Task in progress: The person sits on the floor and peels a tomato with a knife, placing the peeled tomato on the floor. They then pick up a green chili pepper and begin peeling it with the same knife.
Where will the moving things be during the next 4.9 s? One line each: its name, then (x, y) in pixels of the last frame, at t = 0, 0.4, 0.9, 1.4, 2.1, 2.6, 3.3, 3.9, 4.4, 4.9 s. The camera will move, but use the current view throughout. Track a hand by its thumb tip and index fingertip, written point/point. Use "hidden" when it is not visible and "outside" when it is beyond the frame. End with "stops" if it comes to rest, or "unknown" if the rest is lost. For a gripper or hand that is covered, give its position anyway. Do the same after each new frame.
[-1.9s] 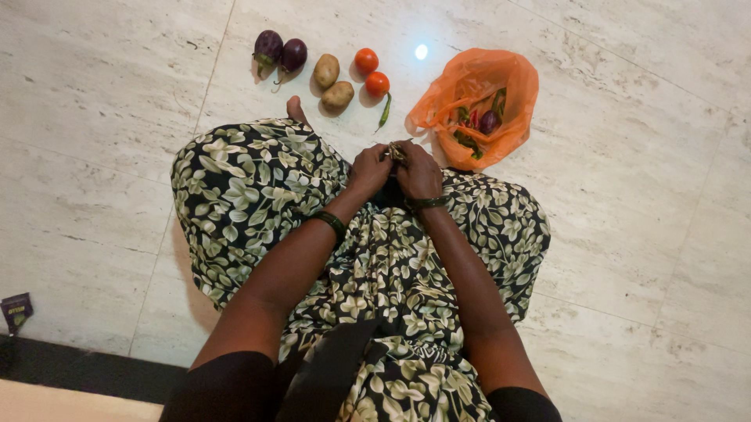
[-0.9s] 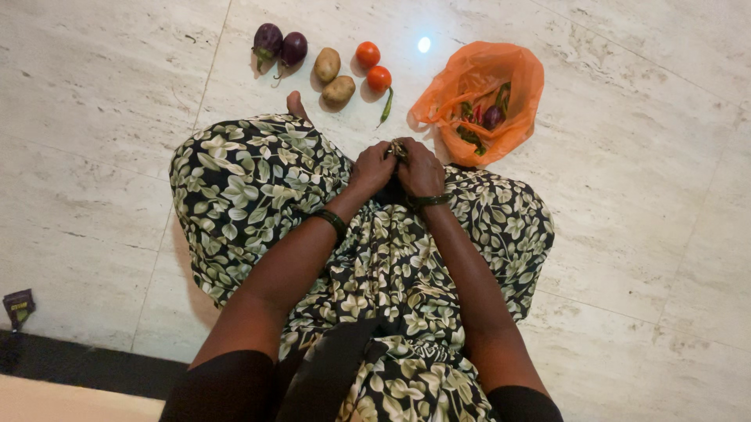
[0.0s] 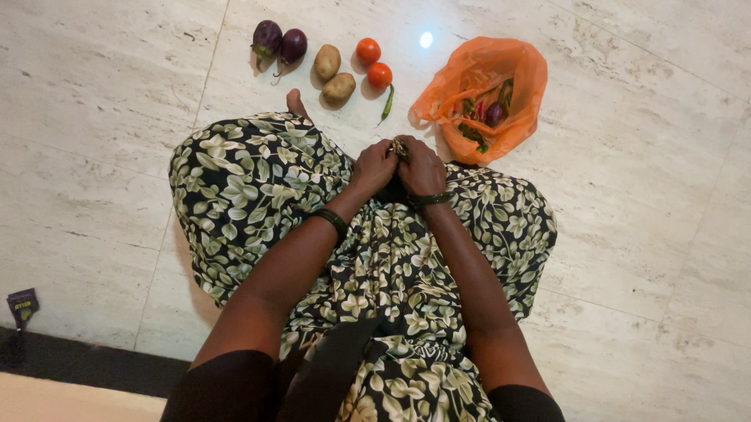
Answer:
curved green chili: hidden hidden hidden hidden hidden hidden hidden hidden (387, 137) (381, 113)
left hand: (395, 151)/(394, 148) (395, 151)/(394, 148) (395, 151)/(396, 146) (394, 146)/(397, 138) (397, 144)/(398, 136) (395, 148)/(390, 127) (392, 144)/(390, 124) (395, 145)/(392, 129) (384, 141)/(385, 127) (377, 118)/(375, 107)

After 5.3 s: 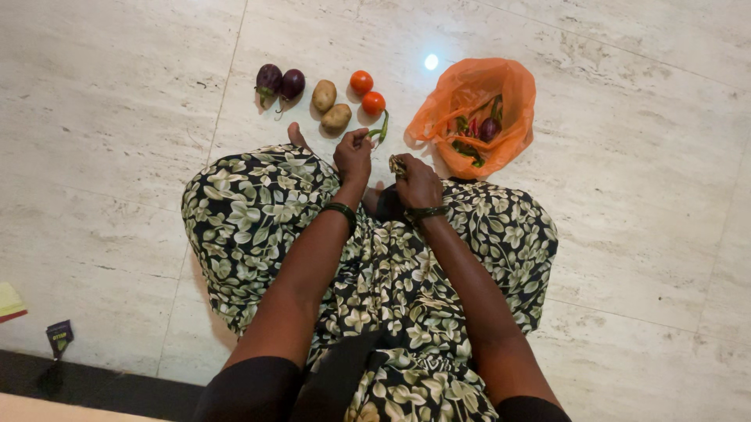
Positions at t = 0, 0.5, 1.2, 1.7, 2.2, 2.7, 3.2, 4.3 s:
bunch of green chilies: (397, 166) (395, 167) (393, 170) (393, 169) (392, 169) (393, 168) (392, 167) (412, 157)
curved green chili: (374, 134) (380, 145) (389, 149) (396, 152) stops
left hand: (368, 137)/(365, 131) (377, 146)/(375, 139) (387, 150)/(383, 142) (393, 156)/(388, 148) (392, 156)/(389, 149) (391, 158)/(390, 152) (390, 159)/(391, 153) (390, 152)/(391, 147)
right hand: (402, 177)/(399, 157) (400, 177)/(397, 159) (397, 177)/(394, 162) (394, 174)/(394, 161) (396, 175)/(394, 158) (395, 176)/(395, 158) (397, 175)/(395, 158) (412, 161)/(409, 142)

